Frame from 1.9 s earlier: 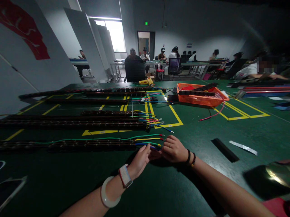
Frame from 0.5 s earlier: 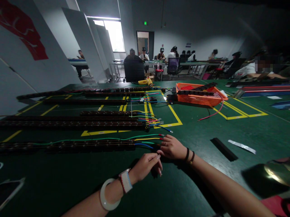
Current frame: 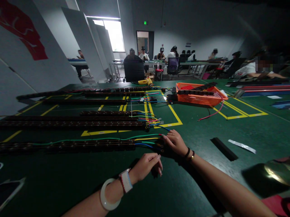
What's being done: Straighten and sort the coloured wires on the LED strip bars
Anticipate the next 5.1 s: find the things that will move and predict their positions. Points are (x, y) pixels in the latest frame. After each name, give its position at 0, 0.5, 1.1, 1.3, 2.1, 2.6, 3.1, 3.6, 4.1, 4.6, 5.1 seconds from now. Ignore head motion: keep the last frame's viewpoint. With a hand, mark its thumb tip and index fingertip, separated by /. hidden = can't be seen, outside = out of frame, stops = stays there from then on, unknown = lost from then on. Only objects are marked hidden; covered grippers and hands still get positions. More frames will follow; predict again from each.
long black LED strip bar bundle with green wire: (75, 146) (74, 146) (74, 146) (72, 146) (67, 148) (64, 149) (65, 149) (65, 149) (67, 149) (69, 148) (72, 145)
left hand: (162, 155)/(162, 167) (162, 155)/(162, 167) (162, 154)/(162, 167) (162, 154)/(162, 166) (155, 147)/(159, 150) (146, 140)/(154, 142) (145, 140)/(147, 143) (148, 141)/(152, 141) stops
right hand: (164, 138)/(167, 144) (164, 132)/(165, 136) (152, 144)/(151, 134) (146, 147)/(144, 135) (145, 145)/(147, 142) (146, 141)/(149, 143) (147, 150)/(143, 144) (165, 149)/(166, 150) (165, 159)/(167, 161) (161, 131)/(166, 132) (160, 134)/(165, 137)

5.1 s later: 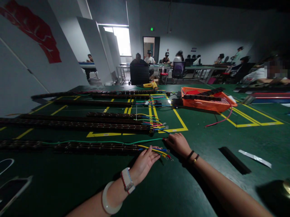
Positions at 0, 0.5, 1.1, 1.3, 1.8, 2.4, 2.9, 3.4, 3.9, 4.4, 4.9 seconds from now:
long black LED strip bar bundle with green wire: (79, 148) (78, 147) (79, 147) (80, 147) (81, 148) (81, 147) (81, 148) (80, 149) (80, 149) (74, 149) (62, 149)
left hand: (152, 147)/(155, 147) (154, 148)/(156, 150) (154, 147)/(157, 149) (153, 147)/(158, 148) (154, 148)/(157, 149) (155, 148)/(159, 149) (157, 151)/(160, 153) (157, 151)/(158, 154) (163, 157)/(167, 175) (161, 156)/(165, 173) (59, 148)/(62, 145)
right hand: (165, 140)/(170, 142) (165, 139)/(170, 142) (166, 168)/(169, 159) (167, 152)/(172, 153) (165, 145)/(171, 147) (165, 160)/(169, 160) (163, 150)/(168, 152) (164, 167)/(169, 163) (163, 162)/(168, 162) (161, 152)/(163, 152) (133, 154)/(134, 143)

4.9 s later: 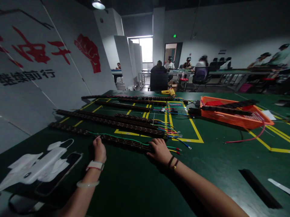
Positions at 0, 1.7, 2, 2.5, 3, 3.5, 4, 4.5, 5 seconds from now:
long black LED strip bar bundle with green wire: (105, 139) (116, 120) (112, 121) stops
short black LED strip bar bundle with coloured wires: (135, 118) (135, 118) (137, 111) (143, 99) (143, 104) (125, 139) (130, 143) (129, 142) (129, 140)
left hand: (100, 138)/(101, 136) (121, 124)/(120, 121) (125, 131)/(127, 129) (138, 110)/(148, 112) (138, 108)/(147, 106) (127, 148)/(132, 145) (168, 169)/(176, 177) (166, 154)/(168, 153) (164, 150)/(166, 148)
right hand: (148, 154)/(149, 144) (162, 116)/(162, 113) (160, 115)/(161, 113) (154, 88)/(157, 88) (170, 104)/(173, 102) (157, 149)/(154, 146) (165, 154)/(164, 152) (166, 147)/(165, 148) (165, 153)/(164, 148)

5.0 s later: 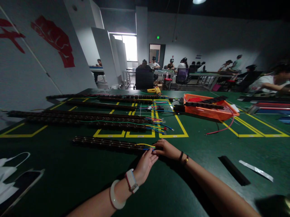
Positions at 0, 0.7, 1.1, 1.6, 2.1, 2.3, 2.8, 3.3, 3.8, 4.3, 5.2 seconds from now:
right hand: (153, 153)/(151, 148) (155, 153)/(151, 151) (163, 156)/(165, 152) (161, 155)/(160, 153) (159, 140)/(160, 142) (158, 140)/(159, 140) (162, 146)/(163, 147) (160, 151)/(161, 149) (159, 151)/(163, 150) (158, 144)/(162, 145) (162, 154)/(167, 155)

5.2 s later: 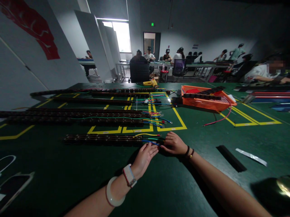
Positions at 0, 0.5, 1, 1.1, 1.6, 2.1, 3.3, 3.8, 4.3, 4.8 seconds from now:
left hand: (151, 144)/(154, 144) (155, 146)/(157, 150) (156, 146)/(157, 150) (156, 147)/(157, 150) (155, 145)/(157, 149) (151, 141)/(153, 141) (149, 141)/(153, 144) stops
right hand: (162, 147)/(167, 148) (161, 143)/(167, 143) (157, 135)/(156, 132) (153, 140)/(152, 133) (151, 143)/(155, 142) (154, 144)/(150, 141) (157, 138)/(158, 137) (158, 134)/(157, 134) (156, 143)/(156, 143) (154, 134)/(154, 135)

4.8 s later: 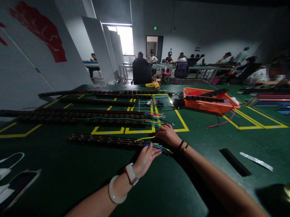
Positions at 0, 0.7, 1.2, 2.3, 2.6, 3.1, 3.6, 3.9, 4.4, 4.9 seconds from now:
left hand: (153, 143)/(156, 147) (153, 143)/(157, 144) (153, 143)/(156, 145) (153, 142)/(156, 145) (153, 142)/(157, 144) (153, 142)/(156, 145) (153, 142)/(156, 145) (153, 143)/(156, 144) (153, 143)/(155, 144) (159, 146)/(160, 154)
right hand: (156, 136)/(156, 137) (160, 135)/(159, 130) (161, 147)/(164, 148) (158, 135)/(156, 132) (163, 141)/(165, 143) (162, 142)/(164, 142) (160, 138)/(161, 137) (160, 140)/(161, 138) (161, 157)/(164, 155) (162, 147)/(166, 149)

